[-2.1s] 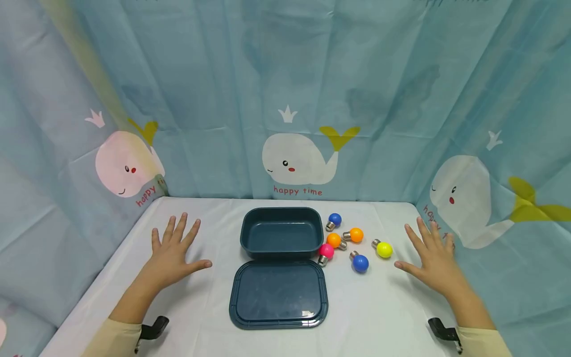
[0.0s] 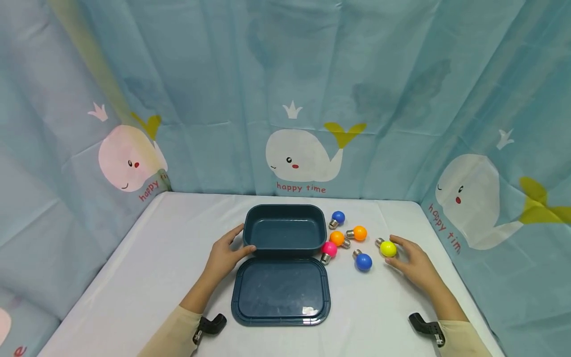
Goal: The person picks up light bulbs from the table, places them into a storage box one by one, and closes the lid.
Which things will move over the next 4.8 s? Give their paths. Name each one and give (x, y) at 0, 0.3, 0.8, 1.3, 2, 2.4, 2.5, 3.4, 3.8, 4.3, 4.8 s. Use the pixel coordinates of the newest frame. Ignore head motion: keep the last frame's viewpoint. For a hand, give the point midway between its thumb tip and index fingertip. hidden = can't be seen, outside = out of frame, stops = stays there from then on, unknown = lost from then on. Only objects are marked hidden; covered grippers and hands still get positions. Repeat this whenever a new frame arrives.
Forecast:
yellow light bulb: (387, 248) (387, 248) (386, 249) (386, 242) (357, 212) (342, 203) (335, 202) (297, 202) (282, 212) (270, 229) (268, 240)
right hand: (384, 250) (386, 251) (387, 251) (386, 244) (358, 214) (341, 205) (335, 203) (293, 202) (278, 211) (263, 229) (258, 236)

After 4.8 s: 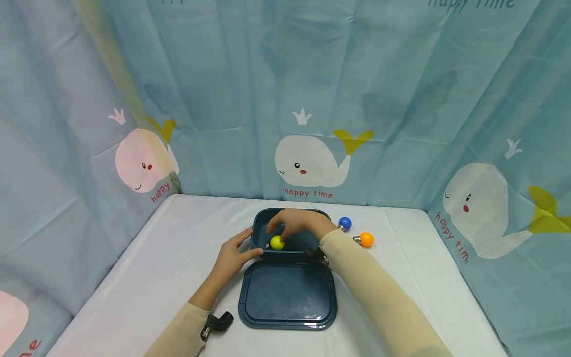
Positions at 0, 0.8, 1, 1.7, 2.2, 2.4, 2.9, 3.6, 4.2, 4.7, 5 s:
blue light bulb: (369, 267) (369, 267) (369, 267) (369, 267) (369, 267) (369, 267) (371, 268) (363, 256) (350, 232) (327, 215) (315, 209)
right hand: (267, 239) (297, 225) (312, 228) (340, 243) (359, 253) (363, 259) (364, 269) (360, 258) (346, 234) (323, 217) (310, 211)

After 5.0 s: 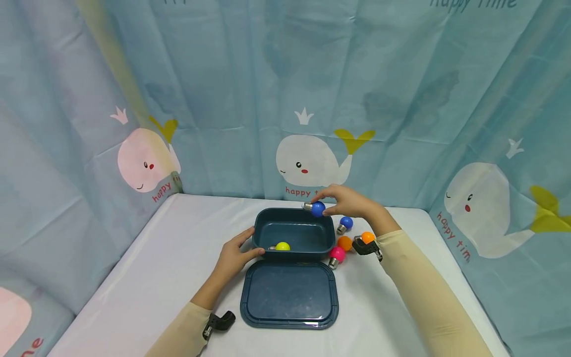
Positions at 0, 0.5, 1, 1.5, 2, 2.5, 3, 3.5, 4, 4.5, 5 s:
blue light bulb: (317, 208) (297, 206) (286, 209) (280, 215) (277, 223) stops
right hand: (311, 210) (292, 208) (280, 209) (274, 216) (270, 223) (269, 220) (279, 211) (298, 219) (318, 235) (331, 240) (340, 244)

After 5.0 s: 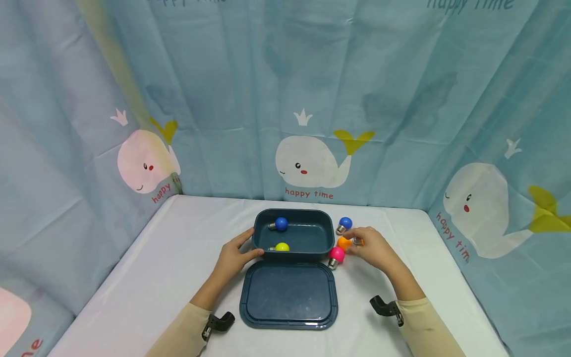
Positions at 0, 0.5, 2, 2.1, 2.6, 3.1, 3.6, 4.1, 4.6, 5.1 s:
pink light bulb: (336, 256) (337, 256) (344, 252) (346, 249) (341, 233) (317, 215) (295, 209) (276, 215) (270, 227) (268, 233)
right hand: (340, 245) (336, 254) (341, 253) (343, 250) (339, 235) (314, 217) (290, 209) (269, 213) (262, 225) (261, 232)

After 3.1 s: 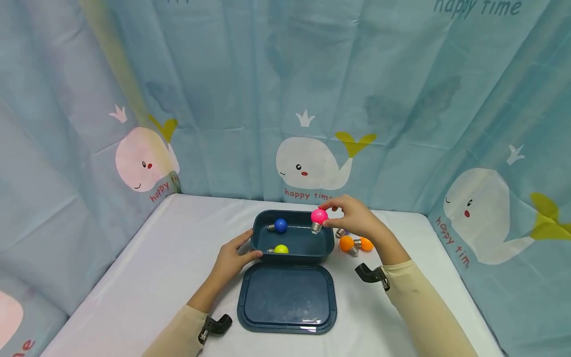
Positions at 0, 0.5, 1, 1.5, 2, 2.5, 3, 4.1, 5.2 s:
pink light bulb: (319, 218) (296, 211) (276, 217) (270, 228) (267, 235) stops
right hand: (315, 219) (290, 211) (269, 214) (262, 226) (260, 233) (256, 229) (277, 219) (329, 235) (364, 240)

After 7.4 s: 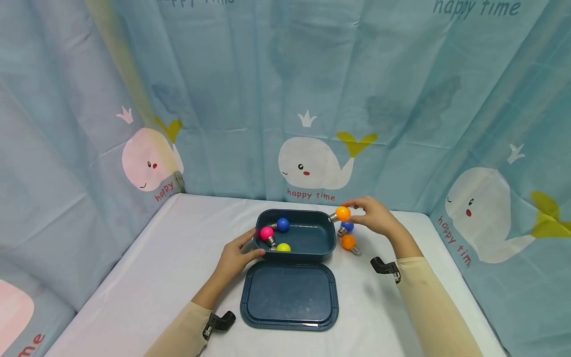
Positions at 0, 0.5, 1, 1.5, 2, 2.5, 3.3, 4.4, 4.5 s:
orange light bulb: (342, 214) (318, 210) (298, 217) (295, 225) stops
right hand: (339, 215) (314, 209) (293, 215) (289, 223) (288, 225) (290, 213) (314, 225) (344, 233) (347, 235)

